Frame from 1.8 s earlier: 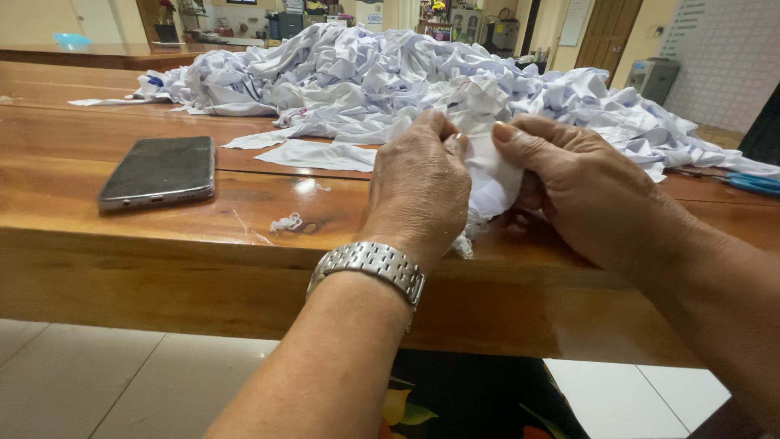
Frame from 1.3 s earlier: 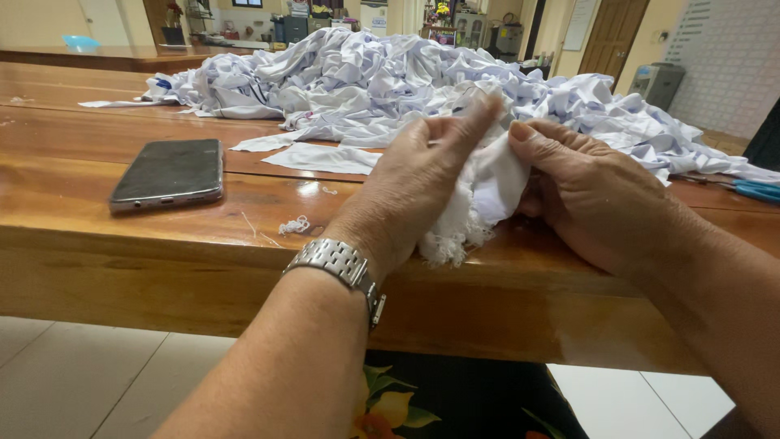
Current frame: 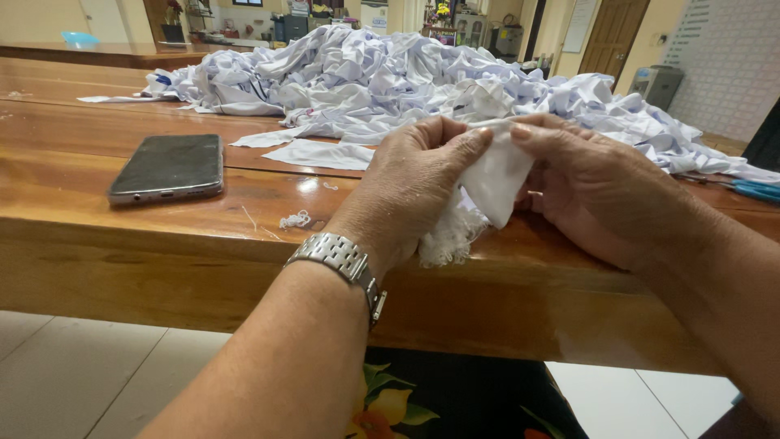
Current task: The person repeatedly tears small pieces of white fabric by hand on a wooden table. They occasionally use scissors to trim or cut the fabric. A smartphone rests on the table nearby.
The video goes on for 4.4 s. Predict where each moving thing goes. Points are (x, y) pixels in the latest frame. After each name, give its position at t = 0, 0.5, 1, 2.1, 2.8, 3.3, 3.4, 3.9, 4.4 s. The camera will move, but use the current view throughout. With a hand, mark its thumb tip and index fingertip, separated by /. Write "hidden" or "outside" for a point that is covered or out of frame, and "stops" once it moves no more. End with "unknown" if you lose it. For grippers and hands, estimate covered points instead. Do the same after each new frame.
white fabric strip with frayed end: (490, 180) (501, 182) (503, 178) (489, 195) (487, 190) (509, 182) (512, 186) (489, 219) (493, 216)
left hand: (486, 127)/(493, 140) (495, 151)/(487, 163) (490, 145)/(481, 154) (493, 145)/(469, 130) (485, 126)/(492, 133) (512, 153)/(499, 178) (503, 160)/(495, 182) (518, 155)/(531, 178) (532, 151)/(537, 185)
right hand: (521, 123)/(489, 136) (521, 115)/(510, 127) (527, 97)/(519, 110) (505, 127)/(484, 142) (520, 87)/(465, 165) (540, 104)/(515, 115) (555, 103)/(537, 117) (533, 109)/(538, 137) (545, 103)/(546, 139)

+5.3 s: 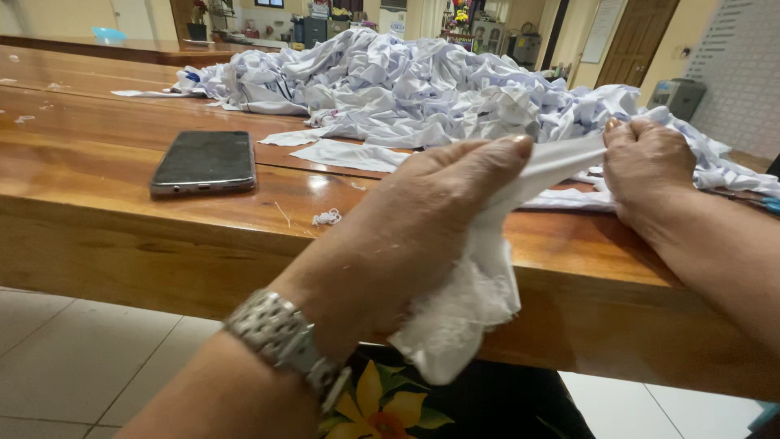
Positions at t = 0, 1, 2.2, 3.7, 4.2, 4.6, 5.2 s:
white fabric strip with frayed end: (490, 232) (514, 161) (511, 187) (507, 192) (511, 195) (507, 192) (516, 199)
left hand: (508, 137)/(539, 190) (493, 104)/(488, 61) (517, 149)/(510, 159) (489, 130)/(489, 148) (504, 155)/(492, 163) (486, 149)/(471, 158) (504, 156)/(500, 158)
right hand: (611, 126)/(611, 143) (539, 145)/(513, 162) (542, 145)/(522, 154) (537, 149)/(508, 160) (532, 152)/(512, 161) (539, 149)/(516, 160) (533, 150)/(518, 163)

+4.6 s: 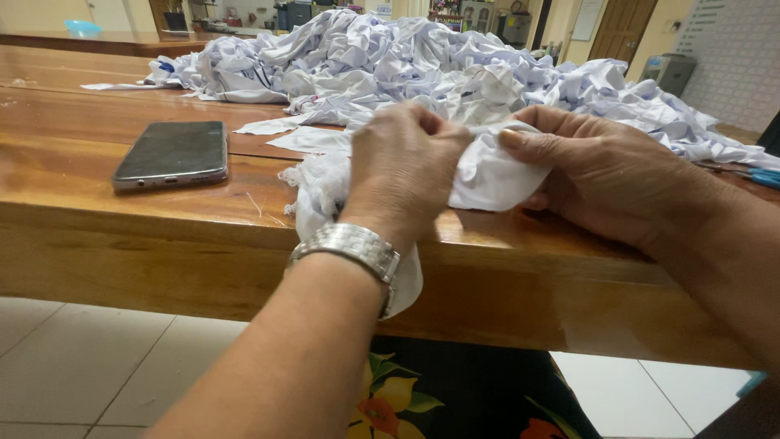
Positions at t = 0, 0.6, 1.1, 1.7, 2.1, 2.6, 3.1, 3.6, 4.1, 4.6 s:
white fabric strip with frayed end: (490, 173) (499, 179) (505, 180) (502, 179) (510, 182) (502, 171) (500, 173) (505, 176) (505, 175) (509, 166)
left hand: (467, 129)/(453, 139) (484, 135)/(481, 138) (483, 135)/(470, 143) (493, 142)/(487, 160) (489, 142)/(473, 149) (487, 115)/(478, 135) (490, 129)/(483, 138) (491, 140)/(475, 148) (495, 142)/(486, 154) (500, 106)/(482, 116)
right hand: (520, 127)/(498, 140) (514, 128)/(500, 143) (507, 130)/(489, 146) (514, 121)/(493, 137) (508, 127)/(488, 153) (524, 114)/(488, 129) (518, 123)/(496, 130) (512, 130)/(486, 144) (523, 122)/(489, 133) (531, 114)/(495, 132)

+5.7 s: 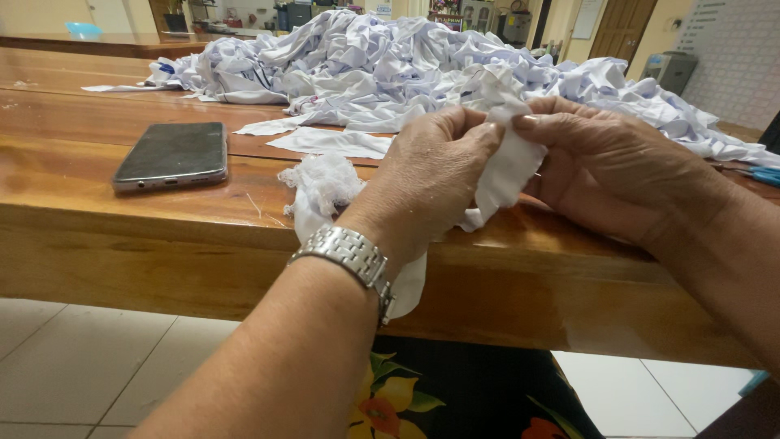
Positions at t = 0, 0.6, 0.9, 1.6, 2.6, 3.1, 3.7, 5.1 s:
white fabric strip with frayed end: (503, 168) (506, 170) (512, 171) (516, 183) (513, 181) (507, 173) (487, 157) (498, 170)
left hand: (500, 119)/(511, 141) (497, 115)/(496, 121) (496, 120)/(487, 133) (511, 135)/(479, 147) (501, 128)/(487, 139) (474, 119)/(464, 137) (482, 112)/(495, 125) (501, 133)/(503, 145)
right hand: (524, 111)/(507, 107) (528, 100)/(486, 109) (524, 124)/(507, 127) (511, 139)/(497, 146) (516, 134)/(502, 140) (517, 136)/(503, 144) (536, 111)/(514, 122) (563, 126)/(530, 145)

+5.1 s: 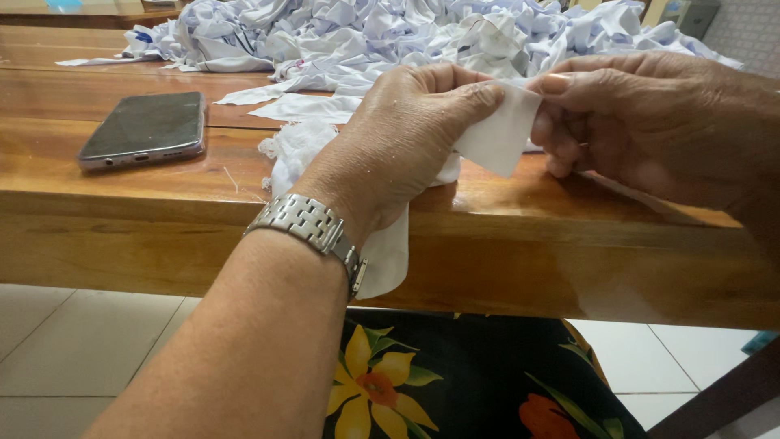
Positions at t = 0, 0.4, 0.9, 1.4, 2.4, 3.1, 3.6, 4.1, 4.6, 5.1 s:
white fabric strip with frayed end: (495, 134) (494, 139) (495, 124) (479, 113) (503, 114) (489, 118) (487, 118) (496, 123) (475, 113) (495, 121)
left hand: (496, 91)/(500, 106) (511, 89)/(509, 110) (500, 86)/(491, 95) (474, 66)/(486, 91) (494, 72)/(503, 96) (485, 80)/(487, 91) (481, 73)/(484, 91) (488, 85)/(478, 91) (477, 69)/(475, 87) (489, 87)/(481, 95)
right hand: (567, 80)/(531, 105) (549, 101)/(521, 130) (518, 94)/(518, 120) (531, 79)/(494, 95) (551, 85)/(539, 110) (527, 84)/(504, 105) (546, 70)/(514, 97) (528, 95)/(513, 130) (548, 69)/(511, 95) (532, 93)/(517, 114)

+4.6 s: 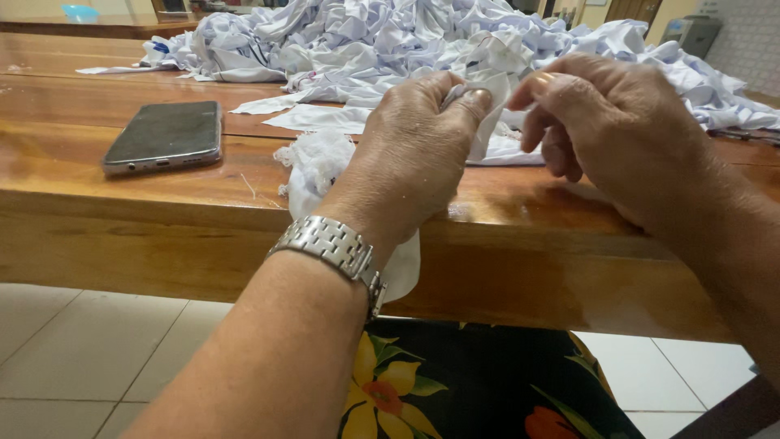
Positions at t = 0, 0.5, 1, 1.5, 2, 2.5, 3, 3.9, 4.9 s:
white fabric strip with frayed end: (485, 127) (503, 135) (494, 138) (498, 139) (495, 144) (496, 143) (491, 148) (490, 146) (496, 138)
left hand: (488, 85)/(485, 102) (499, 103)/(490, 109) (494, 103)/(494, 117) (490, 105)/(488, 119) (490, 100)/(495, 116) (491, 107)/(503, 118) (498, 106)/(490, 123) (499, 107)/(487, 117) (488, 104)/(477, 106)
right hand: (556, 87)/(520, 110) (540, 108)/(525, 128) (547, 102)/(510, 105) (544, 107)/(521, 121) (562, 91)/(538, 110) (545, 104)/(522, 111) (542, 102)/(518, 113) (531, 108)/(504, 115) (525, 124)/(505, 149)

